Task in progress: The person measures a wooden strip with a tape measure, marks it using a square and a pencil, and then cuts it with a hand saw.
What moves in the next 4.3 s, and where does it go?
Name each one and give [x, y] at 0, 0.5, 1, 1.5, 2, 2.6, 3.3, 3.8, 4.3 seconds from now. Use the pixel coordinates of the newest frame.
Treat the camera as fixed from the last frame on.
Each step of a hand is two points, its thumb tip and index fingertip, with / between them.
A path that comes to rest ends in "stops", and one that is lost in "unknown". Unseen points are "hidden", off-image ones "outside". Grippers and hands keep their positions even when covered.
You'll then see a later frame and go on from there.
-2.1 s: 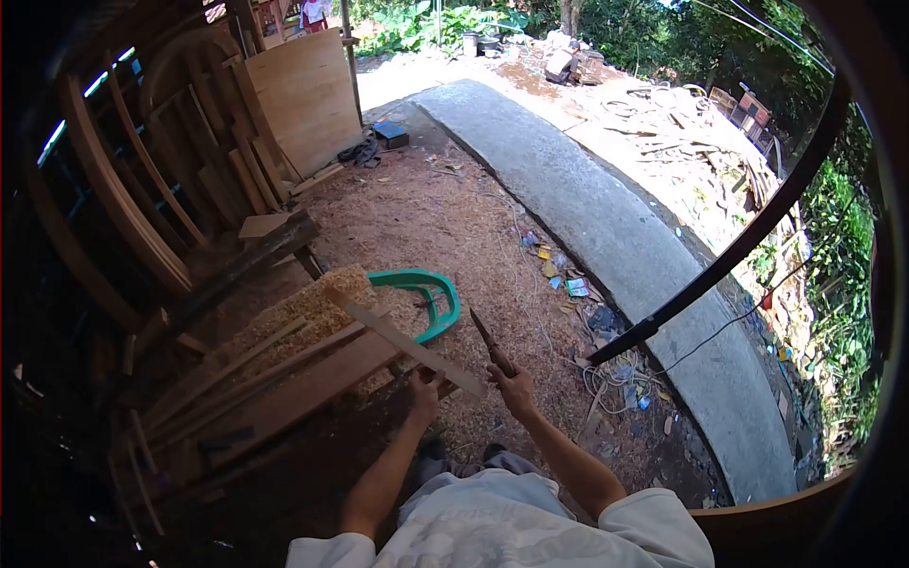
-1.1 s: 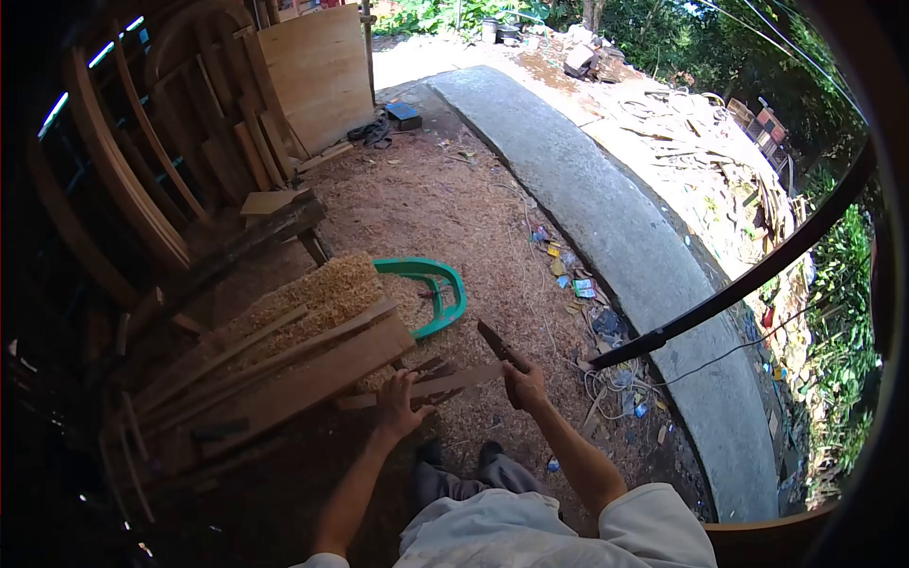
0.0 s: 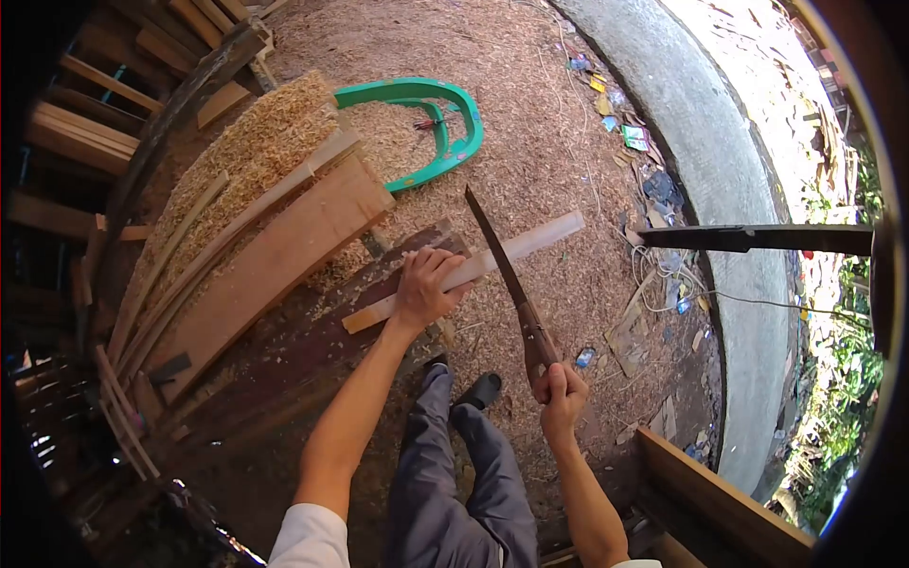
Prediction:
thin pale wooden strip: [466, 271] [472, 269] [468, 269] [472, 267] [477, 263] [471, 269] [483, 263] stops
left hand: [469, 286]/[462, 260] [418, 239]/[415, 225] [422, 238]/[420, 227] [427, 238]/[423, 228] [430, 236]/[424, 226] [445, 247]/[438, 230] [458, 265]/[439, 231] [467, 282]/[458, 253] [464, 276]/[457, 259]
right hand: [558, 362]/[544, 390] [538, 349]/[530, 370] [552, 335]/[543, 366] [531, 343]/[529, 366] [553, 336]/[549, 371] [539, 339]/[537, 372] [538, 340]/[535, 373] [531, 337]/[526, 368] [533, 337]/[528, 369]

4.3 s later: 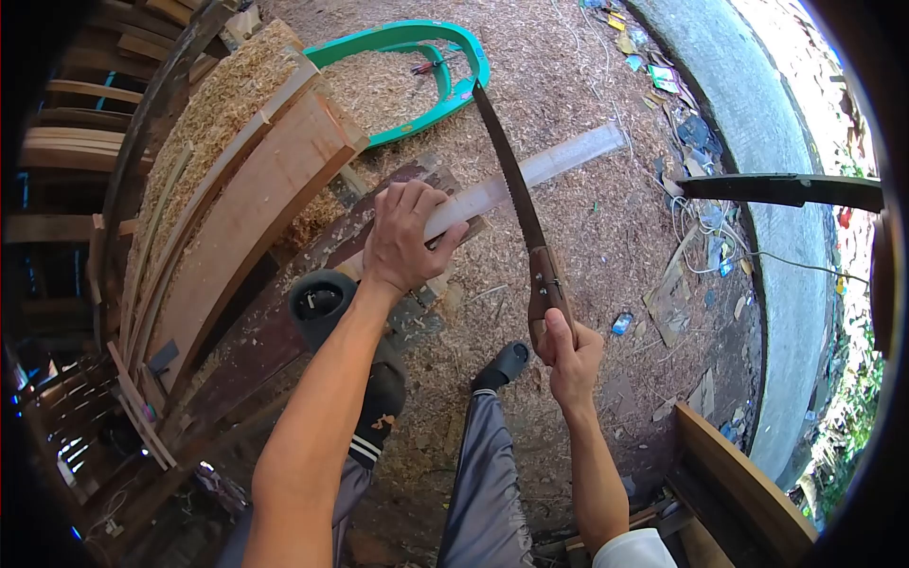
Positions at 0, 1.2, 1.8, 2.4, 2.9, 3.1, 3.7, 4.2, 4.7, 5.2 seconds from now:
hand saw with wooden handle: [531, 227] [466, 236] [468, 241] [463, 225] [460, 221] [495, 276] [481, 253] [490, 256] [534, 259] [523, 221]
thin pale wooden strip: [480, 199] [484, 194] [481, 191] [479, 190] [480, 190] [479, 190] [464, 177] [477, 181] [512, 185] [521, 187]
left hand: [456, 224]/[444, 200] [443, 207]/[413, 169] [439, 206]/[412, 182] [438, 205]/[413, 182] [438, 204]/[413, 181] [438, 206]/[412, 181] [429, 202]/[409, 174] [418, 179]/[400, 153] [433, 161]/[405, 148] [433, 164]/[414, 156]
right hand: [556, 307]/[549, 352] [495, 325]/[516, 349] [505, 332]/[522, 358] [496, 305]/[510, 334] [495, 298]/[510, 326] [527, 356]/[537, 378] [514, 328]/[530, 357] [529, 339]/[539, 356] [557, 352]/[563, 370] [561, 313]/[578, 363]

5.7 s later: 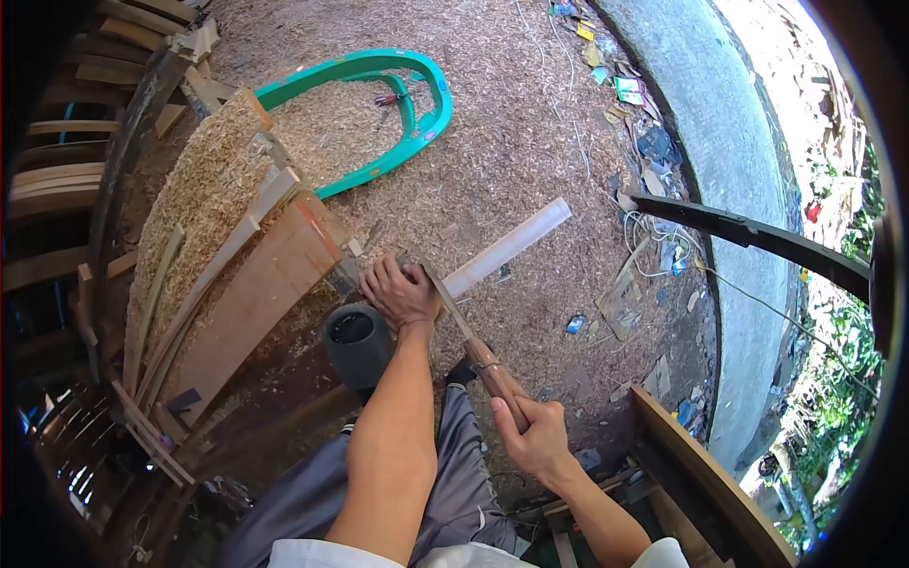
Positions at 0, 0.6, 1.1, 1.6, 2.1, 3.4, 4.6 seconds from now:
hand saw with wooden handle: [469, 337] [478, 333] [483, 341] [467, 330] [487, 353] [481, 365] [491, 321]
left hand: [405, 267]/[395, 255] [404, 263]/[396, 258] [425, 272]/[393, 247] [429, 285]/[399, 252] [434, 284]/[401, 253] [406, 258]/[393, 254] [411, 258]/[395, 251]
right hand: [492, 404]/[506, 424] [504, 391]/[515, 401] [505, 389]/[512, 402] [488, 389]/[499, 401] [510, 410]/[513, 415] [498, 418]/[502, 438] [507, 373]/[509, 401]

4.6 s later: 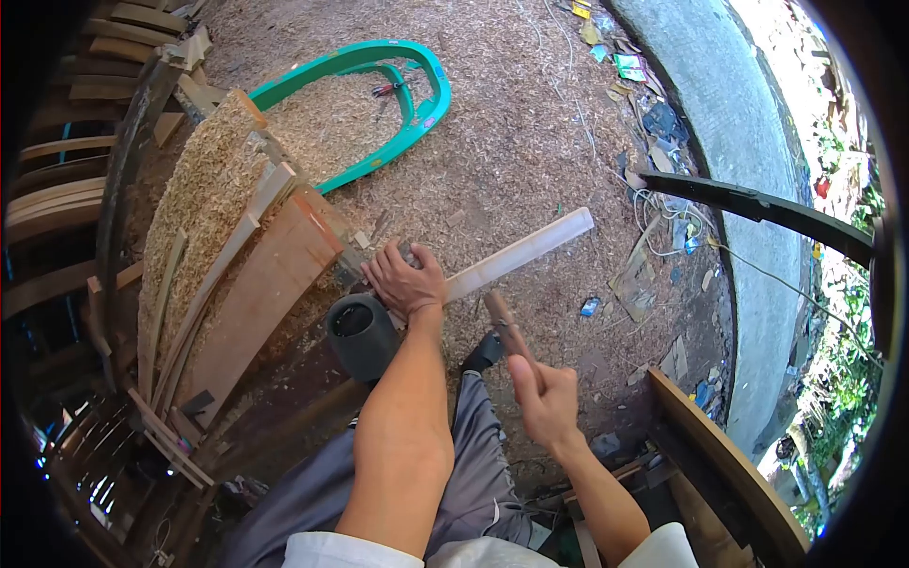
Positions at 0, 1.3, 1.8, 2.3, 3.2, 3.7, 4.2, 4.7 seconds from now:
hand saw with wooden handle: [496, 305] [482, 350] [489, 362] [487, 358] [459, 291] [488, 358] [460, 295] [455, 287]
right hand: [514, 360]/[519, 389] [497, 405]/[502, 425] [504, 425]/[505, 443] [500, 429]/[500, 441] [472, 352]/[476, 371] [505, 430]/[507, 446] [481, 354]/[486, 370] [467, 344]/[474, 368]

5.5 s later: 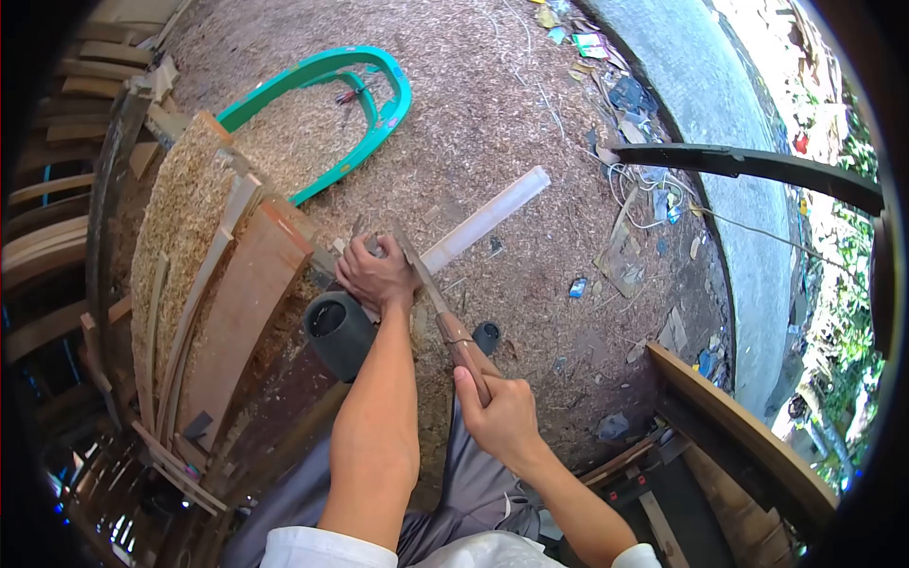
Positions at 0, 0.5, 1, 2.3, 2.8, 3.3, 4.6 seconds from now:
hand saw with wooden handle: [442, 311] [417, 277] [430, 285] [434, 312] [446, 300] [463, 313] [427, 295]
thin pale wooden strip: [450, 246] [450, 248] [451, 244] [449, 251] [449, 249] [445, 245] [430, 242]
right hand: [461, 373]/[470, 396] [425, 330]/[443, 358] [462, 353]/[475, 365] [448, 361]/[471, 388] [466, 378]/[484, 389] [485, 360]/[492, 366] [460, 349]/[471, 355]

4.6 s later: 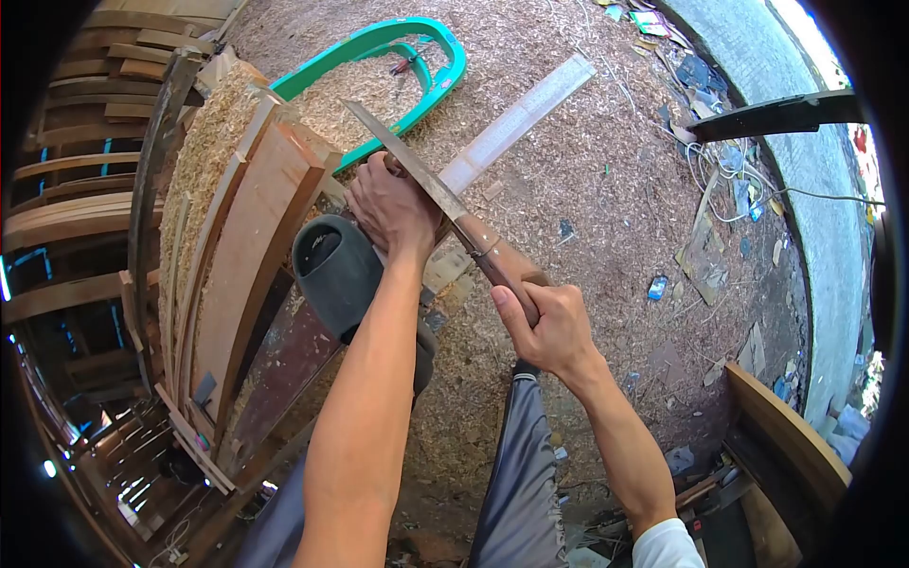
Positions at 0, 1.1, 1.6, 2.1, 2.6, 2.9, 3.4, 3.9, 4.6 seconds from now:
hand saw with wooden handle: [452, 210] [473, 225] [463, 216] [472, 229] [478, 236] [498, 256] [487, 246] [470, 223] [456, 213]
left hand: [414, 163]/[388, 157] [439, 200]/[399, 161] [447, 197]/[397, 161] [449, 197]/[393, 156] [445, 198]/[397, 159] [448, 200]/[398, 160] [453, 202]/[396, 159] [448, 199]/[394, 159] [434, 192]/[387, 151]
right hand: [495, 294]/[515, 313] [516, 294]/[529, 329] [510, 301]/[525, 325] [524, 310]/[537, 336] [527, 317]/[541, 343] [543, 336]/[549, 353] [527, 324]/[540, 351] [510, 298]/[523, 329] [495, 284]/[517, 319]

